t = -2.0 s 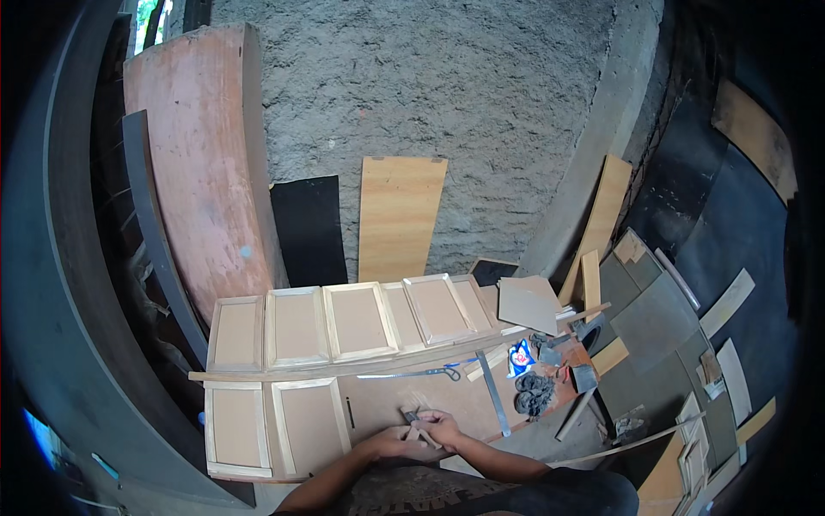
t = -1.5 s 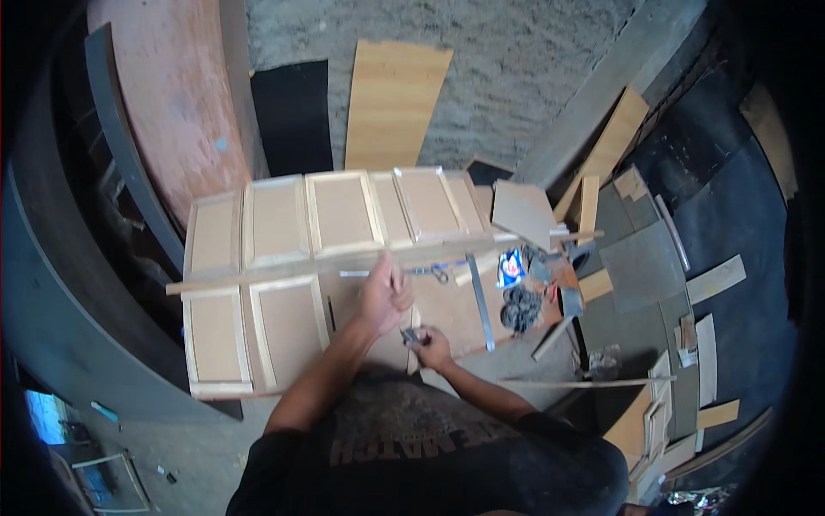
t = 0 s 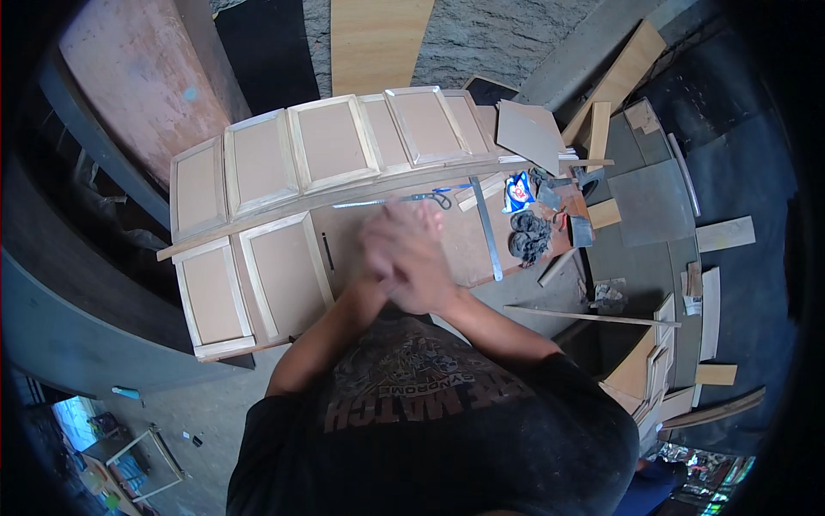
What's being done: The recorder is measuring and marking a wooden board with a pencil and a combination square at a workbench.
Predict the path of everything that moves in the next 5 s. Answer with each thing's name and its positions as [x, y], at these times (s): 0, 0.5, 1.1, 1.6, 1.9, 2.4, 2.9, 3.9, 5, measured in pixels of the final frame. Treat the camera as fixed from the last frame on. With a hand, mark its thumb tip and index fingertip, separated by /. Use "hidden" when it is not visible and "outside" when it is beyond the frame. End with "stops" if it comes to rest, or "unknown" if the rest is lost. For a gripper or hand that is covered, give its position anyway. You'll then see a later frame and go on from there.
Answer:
left hand: [374, 209]/[427, 200] [395, 238]/[425, 209] outside/[603, 499] outside/[588, 513] outside/[576, 487] outside/[594, 511] outside outside/[606, 509] [413, 306]/[415, 273]
right hand: [392, 256]/[391, 212] [388, 272]/[376, 237] [451, 221]/[425, 223] [458, 230]/[427, 236] [455, 230]/[423, 237] [451, 231]/[423, 240] [456, 217]/[432, 230] [441, 234]/[416, 250] [416, 267]/[418, 255]

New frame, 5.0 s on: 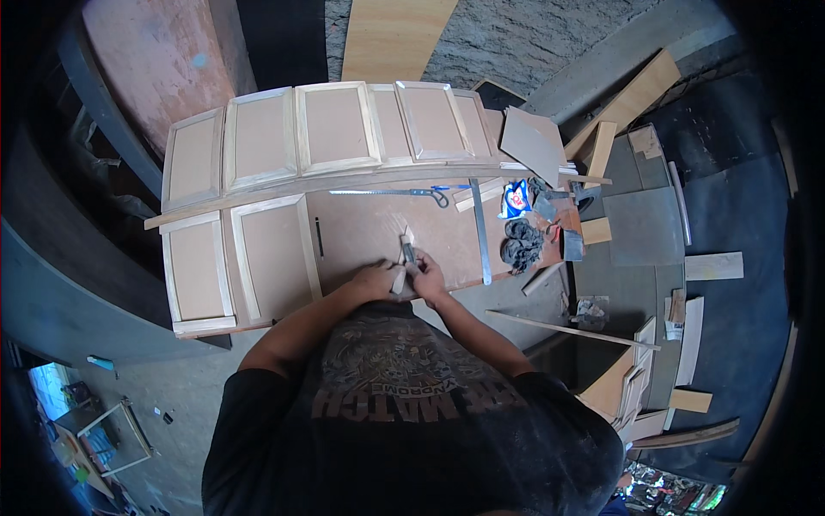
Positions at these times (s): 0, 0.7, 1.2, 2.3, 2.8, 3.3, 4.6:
wooden sanding stick wrapped in dark sandpaper: [410, 254] [432, 248] [429, 256] [436, 252] [403, 238] [402, 244] [404, 248]
short mitered wood strip: [400, 277] [405, 252] [393, 255] [381, 246] [390, 261] [397, 254] [397, 254]
left hand: [399, 301]/[404, 269] [390, 299]/[406, 283] [378, 292]/[385, 280] [383, 261]/[368, 251] [390, 253]/[379, 240] unknown
right hand: [406, 263]/[409, 250] [439, 240]/[426, 241] [432, 248]/[427, 250] [433, 255]/[433, 254] [404, 246]/[407, 227] stops

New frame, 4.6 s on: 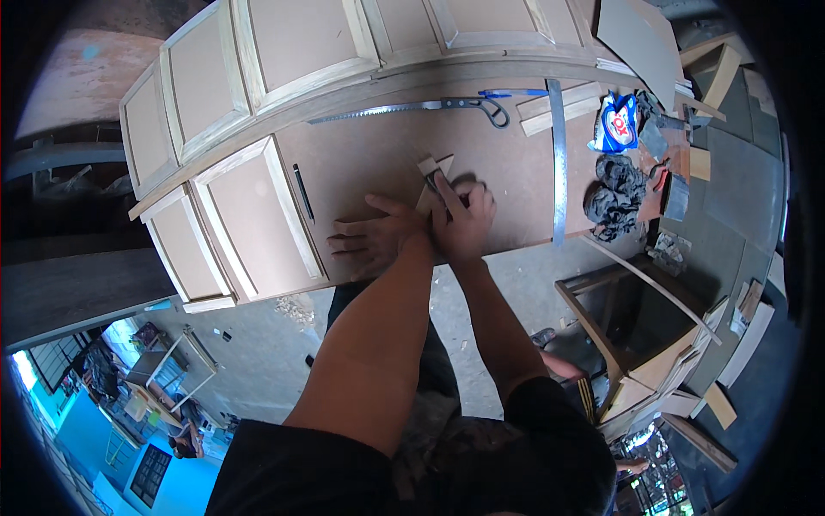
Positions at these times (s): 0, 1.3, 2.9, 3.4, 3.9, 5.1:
right hand: [435, 190]/[438, 169] [431, 206]/[434, 185] unknown

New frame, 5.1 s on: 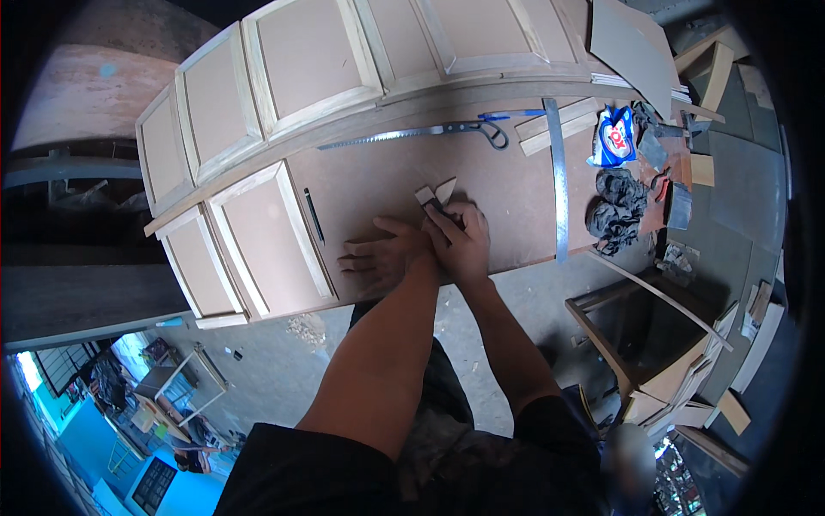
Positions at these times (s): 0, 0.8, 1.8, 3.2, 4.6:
wooden sanding stick wrapped in dark sandpaper: [436, 212] [436, 215] [441, 202] [446, 181] [436, 197]
right hand: [427, 221]/[429, 203] [431, 225]/[428, 209] [442, 218]/[436, 200] [444, 201]/[442, 186] [434, 211]/[432, 193]

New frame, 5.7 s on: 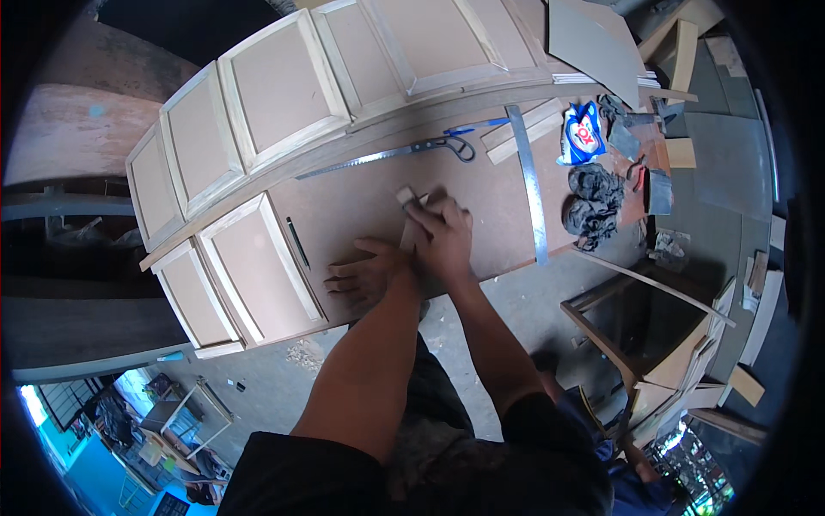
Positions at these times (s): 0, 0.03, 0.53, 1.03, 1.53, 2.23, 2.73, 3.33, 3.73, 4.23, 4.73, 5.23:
wooden sanding stick wrapped in dark sandpaper: [415, 209] [414, 199] [415, 190] [410, 204] [412, 228] [419, 187] [420, 193] [416, 230] [418, 231] [417, 226] [420, 211] [418, 196]
right hand: [412, 227]/[409, 210] [412, 221]/[410, 204] [413, 211]/[410, 195] [410, 220]/[408, 203] [409, 237]/[407, 220] [414, 208]/[416, 192] [413, 213]/[415, 197] [413, 239]/[412, 223] [413, 241]/[411, 225] [415, 235]/[414, 220] [420, 229]/[421, 213] [416, 219]/[417, 202]

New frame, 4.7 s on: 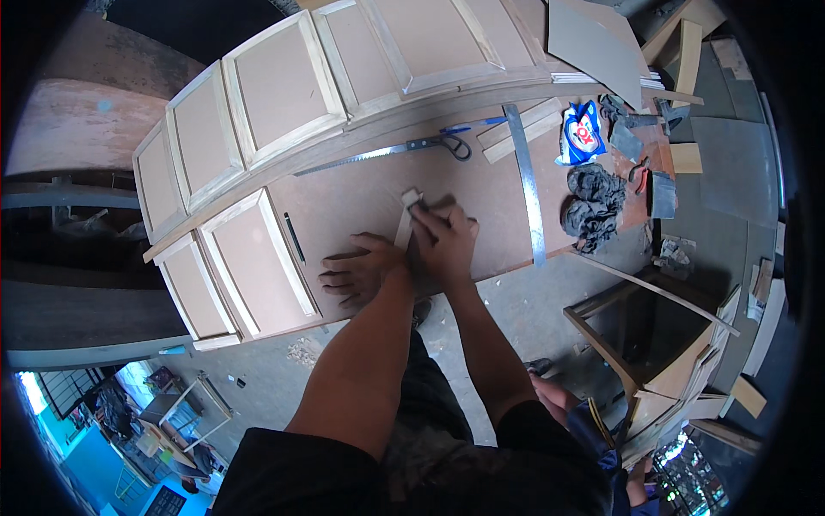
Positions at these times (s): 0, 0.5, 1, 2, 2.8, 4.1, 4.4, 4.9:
wooden sanding stick wrapped in dark sandpaper: [419, 210] [417, 196] [426, 207] [417, 221] [423, 213] [416, 271] hidden hidden

